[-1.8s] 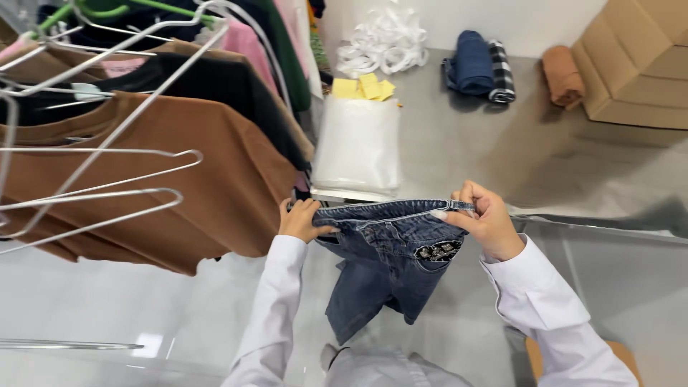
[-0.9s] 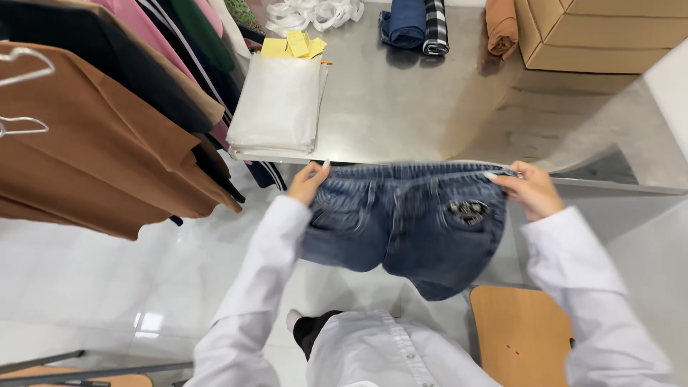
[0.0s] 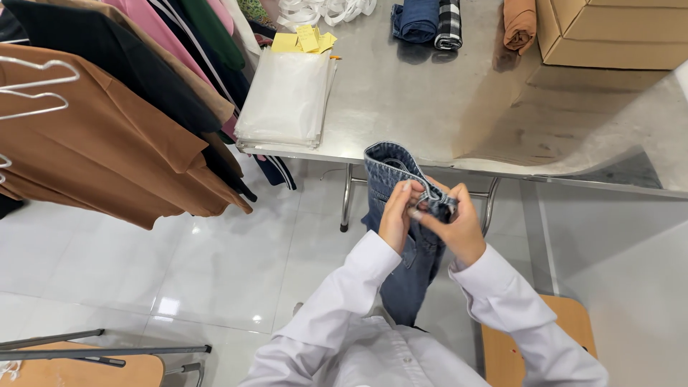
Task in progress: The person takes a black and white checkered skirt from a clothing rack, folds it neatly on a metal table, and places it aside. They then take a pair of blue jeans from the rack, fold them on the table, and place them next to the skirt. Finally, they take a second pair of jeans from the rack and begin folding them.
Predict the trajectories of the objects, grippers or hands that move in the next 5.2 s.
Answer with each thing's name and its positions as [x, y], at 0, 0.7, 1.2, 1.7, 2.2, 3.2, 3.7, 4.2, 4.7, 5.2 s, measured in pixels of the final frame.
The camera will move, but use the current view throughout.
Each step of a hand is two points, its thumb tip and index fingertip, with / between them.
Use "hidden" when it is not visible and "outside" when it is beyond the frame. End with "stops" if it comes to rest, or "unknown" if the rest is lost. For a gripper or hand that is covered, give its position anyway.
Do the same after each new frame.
faded blue jeans: [406, 231] [421, 199] [421, 125] [411, 93] [405, 92] [395, 116] [399, 129] [398, 125] [402, 135] [398, 131]
left hand: [407, 185]/[422, 187] [403, 181]/[394, 156] [420, 90]/[413, 88] [409, 37]/[397, 44] [399, 39]/[392, 34] [383, 102]/[390, 97] [386, 90]/[392, 84] [383, 108]/[380, 81] [377, 107]/[385, 88] [379, 93]/[381, 86]
right hand: [406, 214]/[441, 204] [461, 163]/[479, 163] [463, 102]/[476, 86] [441, 51]/[451, 42] [431, 47]/[441, 32] [434, 75]/[419, 71] [408, 110]/[410, 88] [410, 100]/[414, 78] [413, 115]/[409, 90] [408, 103]/[402, 85]

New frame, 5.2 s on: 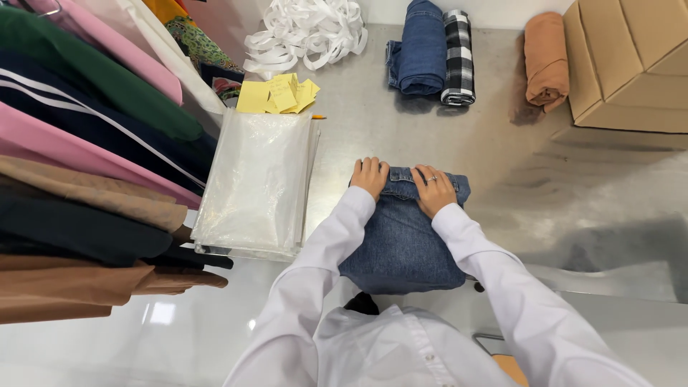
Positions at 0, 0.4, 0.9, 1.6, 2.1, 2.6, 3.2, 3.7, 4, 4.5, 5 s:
faded blue jeans: [405, 226] [405, 224] [400, 221] [402, 222] [400, 231] [403, 241] [404, 247] [406, 254] [405, 252] [408, 244] [410, 215]
left hand: [379, 170]/[382, 164] [381, 178]/[383, 171] [378, 184]/[382, 173] [378, 214]/[388, 177] [383, 193]/[385, 186] [379, 210]/[384, 204] [395, 254]/[392, 234] [391, 260]/[396, 247] [389, 271]/[396, 257] [387, 256]/[391, 212] [389, 200]/[398, 163]
right hand: [419, 186]/[411, 166] [416, 211]/[412, 167] [403, 209]/[399, 167] [408, 218]/[401, 176] [426, 228]/[411, 187] [426, 240]/[410, 200] [425, 234]/[411, 215] [420, 248]/[412, 210] [416, 264]/[412, 213] [422, 255]/[424, 221] [429, 202]/[425, 168]

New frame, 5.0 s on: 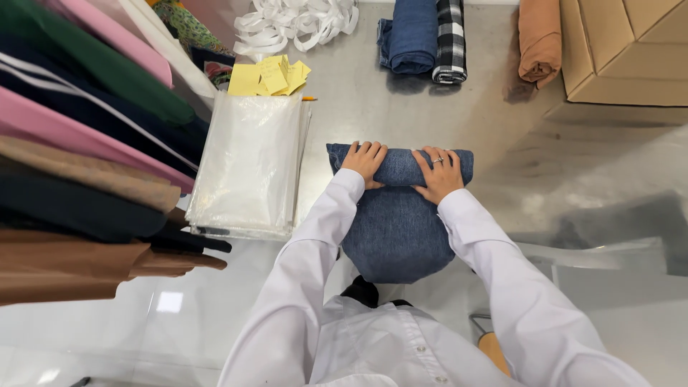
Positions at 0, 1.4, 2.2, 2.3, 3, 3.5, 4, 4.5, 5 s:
faded blue jeans: [399, 199] [394, 172] [393, 172] [393, 176] [391, 193] [391, 194] [385, 199] [394, 200] [399, 172]
left hand: [379, 185]/[386, 147] [367, 121]/[342, 105] [368, 146]/[377, 104] [368, 148]/[376, 108] [370, 187]/[368, 162] [346, 159]/[332, 158] [362, 200]/[361, 153] [370, 169]/[379, 160] [376, 130]/[383, 123]
right hand: [417, 185]/[412, 151] [425, 153]/[431, 116] [422, 151]/[424, 119] [422, 154]/[423, 121] [399, 186]/[399, 144] [398, 192]/[397, 149] [402, 199]/[391, 169] [421, 206]/[416, 161] [422, 162]/[417, 123]

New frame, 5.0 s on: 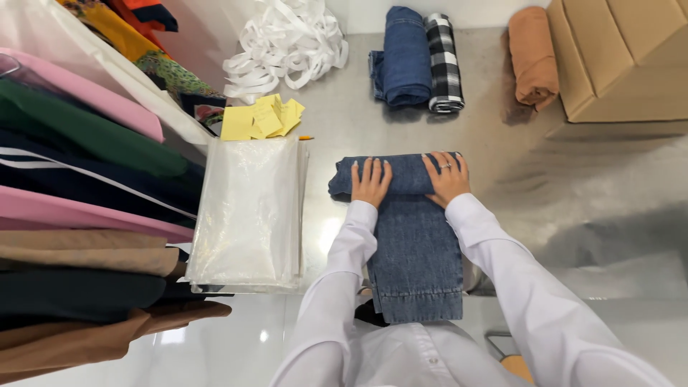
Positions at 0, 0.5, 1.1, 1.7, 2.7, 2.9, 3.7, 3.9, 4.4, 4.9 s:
faded blue jeans: [409, 210] [409, 208] [407, 225] [411, 252] [416, 203] [400, 196] [387, 108] [406, 48] [387, 21] [368, 50]
left hand: [381, 170]/[388, 162] [393, 207]/[390, 179] [377, 233]/[376, 186] [408, 283]/[399, 240] [388, 213]/[357, 214] [411, 197]/[386, 201] [409, 111]/[379, 114] [429, 47]/[389, 63] [407, 16]/[365, 30] [383, 38]/[348, 58]
right hand: [430, 193]/[422, 156] [404, 163]/[408, 151] [385, 228]/[392, 195] [405, 238]/[406, 216] [415, 204]/[451, 188] [401, 200]/[428, 177] [406, 132]/[421, 116] [416, 81]/[439, 61] [386, 45]/[403, 31] [398, 80]/[399, 59]

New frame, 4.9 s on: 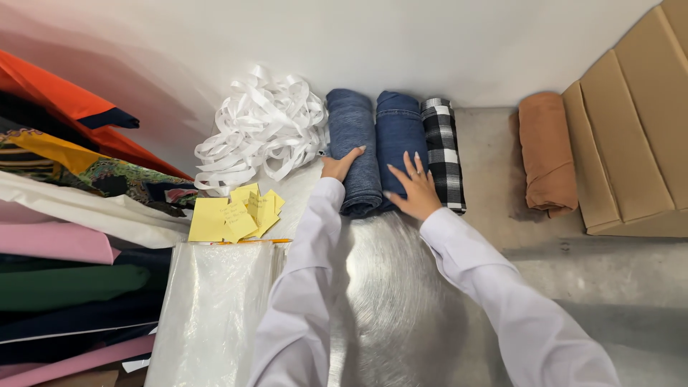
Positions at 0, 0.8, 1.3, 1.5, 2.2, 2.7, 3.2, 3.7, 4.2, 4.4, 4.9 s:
left hand: [367, 151]/[330, 157] [386, 180]/[356, 156] [433, 314]/[424, 290] [398, 380]/[395, 357] outside outside outside outside outside outside outside
right hand: [385, 194]/[387, 167] [424, 186]/[420, 175] [512, 308]/[499, 290] outside/[543, 369] outside outside outside outside outside outside outside

